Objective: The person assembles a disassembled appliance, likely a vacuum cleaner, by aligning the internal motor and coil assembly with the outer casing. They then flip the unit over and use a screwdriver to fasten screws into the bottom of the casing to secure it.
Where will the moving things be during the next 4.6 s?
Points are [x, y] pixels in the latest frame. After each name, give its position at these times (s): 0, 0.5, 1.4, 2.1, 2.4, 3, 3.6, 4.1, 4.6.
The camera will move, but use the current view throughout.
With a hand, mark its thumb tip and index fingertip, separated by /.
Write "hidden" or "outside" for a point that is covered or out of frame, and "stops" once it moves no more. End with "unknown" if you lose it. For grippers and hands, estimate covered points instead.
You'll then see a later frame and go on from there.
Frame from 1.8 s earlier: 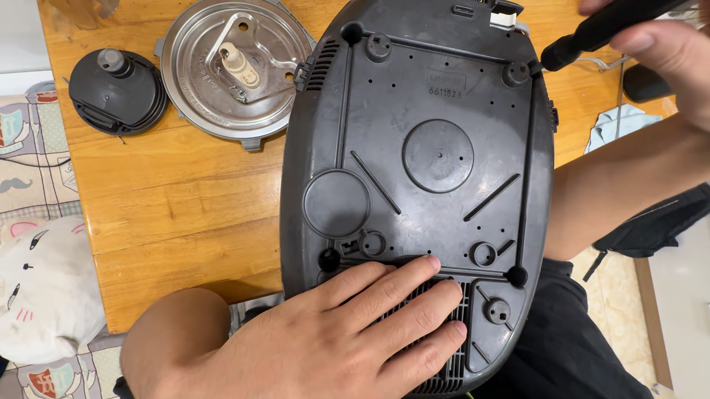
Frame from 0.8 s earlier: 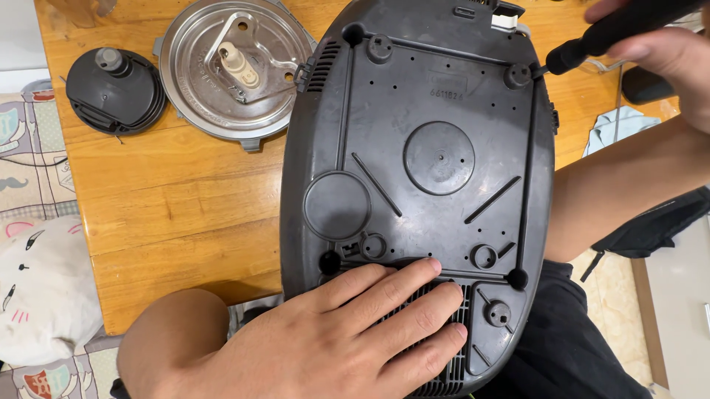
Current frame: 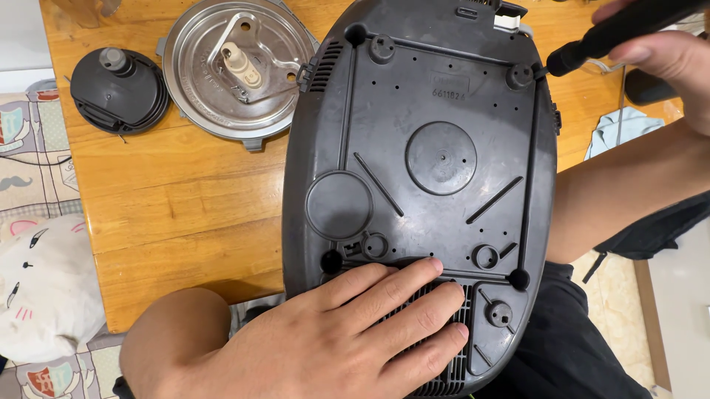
black-handled screwdriver: [599, 40] [600, 38] [602, 42] [597, 41] [596, 39] [596, 37] [594, 23] stops
right hand: [618, 49]/[597, 26] [626, 41]/[604, 28] [630, 47]/[605, 12] [612, 53]/[604, 21] [608, 37]/[614, 12] [617, 14]/outside [599, 37]/[579, 39] [614, 19]/[583, 11] [609, 15]/[589, 14]

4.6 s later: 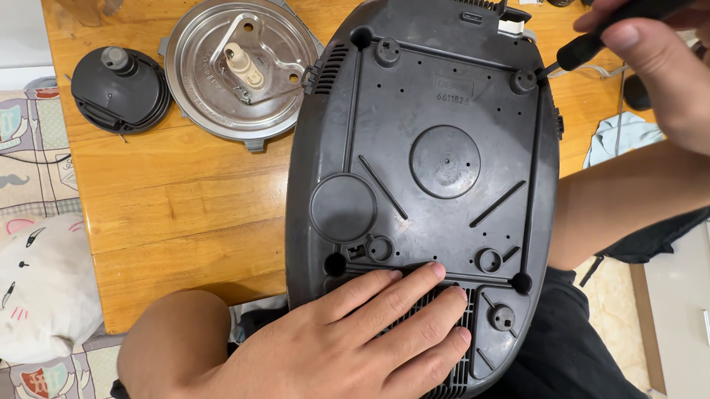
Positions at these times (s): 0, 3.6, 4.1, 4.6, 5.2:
black-handled screwdriver: [601, 34] hidden [609, 52] [605, 53] [614, 45]
left hand: [415, 351]/[452, 327] [417, 352]/[453, 329] [422, 352]/[453, 331] [432, 356]/[452, 333] [412, 352]/[453, 329]

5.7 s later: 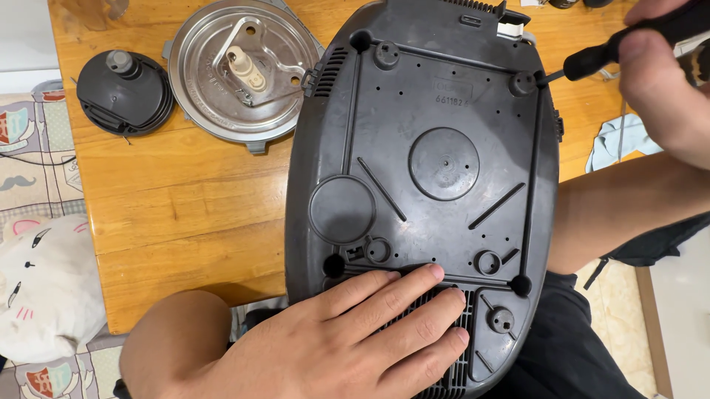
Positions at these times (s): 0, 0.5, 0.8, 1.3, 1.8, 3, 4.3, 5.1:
left hand: [417, 356]/[454, 330] [413, 353]/[453, 329] [412, 349]/[453, 326] [412, 350]/[452, 330] [413, 357]/[454, 332] [224, 82]/[238, 90] [238, 73]/[237, 71] [255, 254]/[284, 252]
right hand: [642, 35]/[633, 18] [630, 27]/[638, 18] [628, 42]/[634, 17] unknown

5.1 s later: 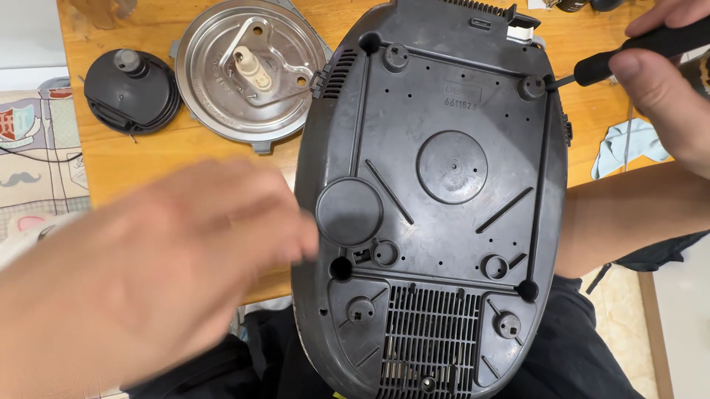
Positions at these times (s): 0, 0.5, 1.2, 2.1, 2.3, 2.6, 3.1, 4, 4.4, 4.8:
black-handled screwdriver: [621, 55] [627, 55] [631, 59] [656, 39] [656, 39] [685, 27] [623, 262] [606, 231] [580, 236] [529, 279]
left hand: [271, 250]/[298, 249] [304, 390]/[275, 363] [267, 371]/[299, 363] outside [352, 378]/[320, 351] [324, 278]/[341, 289] [395, 228]/[418, 250] [386, 224]/[420, 245] [367, 210]/[397, 247] [359, 278]/[377, 283]
right hand: [626, 57]/[660, 29] [609, 62]/[644, 31] [611, 59]/[658, 29] [611, 48]/outside [608, 47]/outside [657, 27]/outside [666, 296]/[690, 256] [653, 250]/[708, 211] [633, 253]/[651, 230] [596, 295]/[560, 252]

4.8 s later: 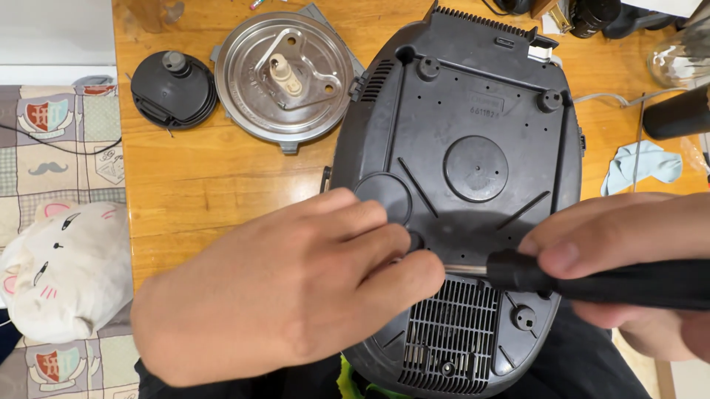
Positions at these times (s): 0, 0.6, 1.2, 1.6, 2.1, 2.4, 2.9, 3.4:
black-handled screwdriver: [538, 275] [532, 271] [531, 261] [530, 267] [524, 268] [516, 267] [511, 269] [446, 264]
left hand: [390, 264]/[406, 269] [372, 285]/[395, 274] [351, 277]/[382, 274] [418, 260]/[387, 265] [420, 268]/[389, 263] [443, 299]/[409, 252] [498, 289]/[503, 210] [358, 330]/[555, 237]
right hand: [599, 289]/[566, 252] [551, 307]/[494, 250] [551, 297]/[490, 245] [542, 306]/[485, 247] [561, 293]/[508, 232] [544, 280]/[495, 240] [560, 253]/[474, 250] [614, 257]/[496, 221]

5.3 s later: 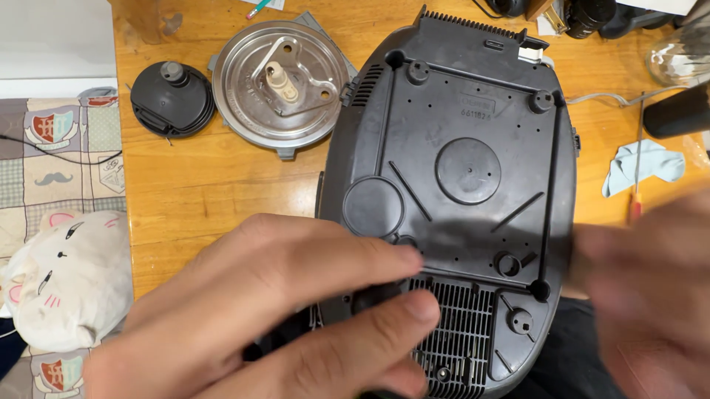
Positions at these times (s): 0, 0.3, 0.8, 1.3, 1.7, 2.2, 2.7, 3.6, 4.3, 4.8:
black-handled screwdriver: [375, 297] [375, 282] [374, 260] [380, 265] [373, 308] [370, 311] [371, 305] [381, 299] stops
left hand: [398, 369]/[487, 279] [350, 361]/[442, 280] [367, 356]/[456, 287] [384, 343]/[466, 284] [370, 346]/[449, 293] [385, 340]/[456, 292] [370, 337]/[434, 297] [392, 334]/[435, 301] [375, 327]/[408, 294] [374, 326]/[395, 290]

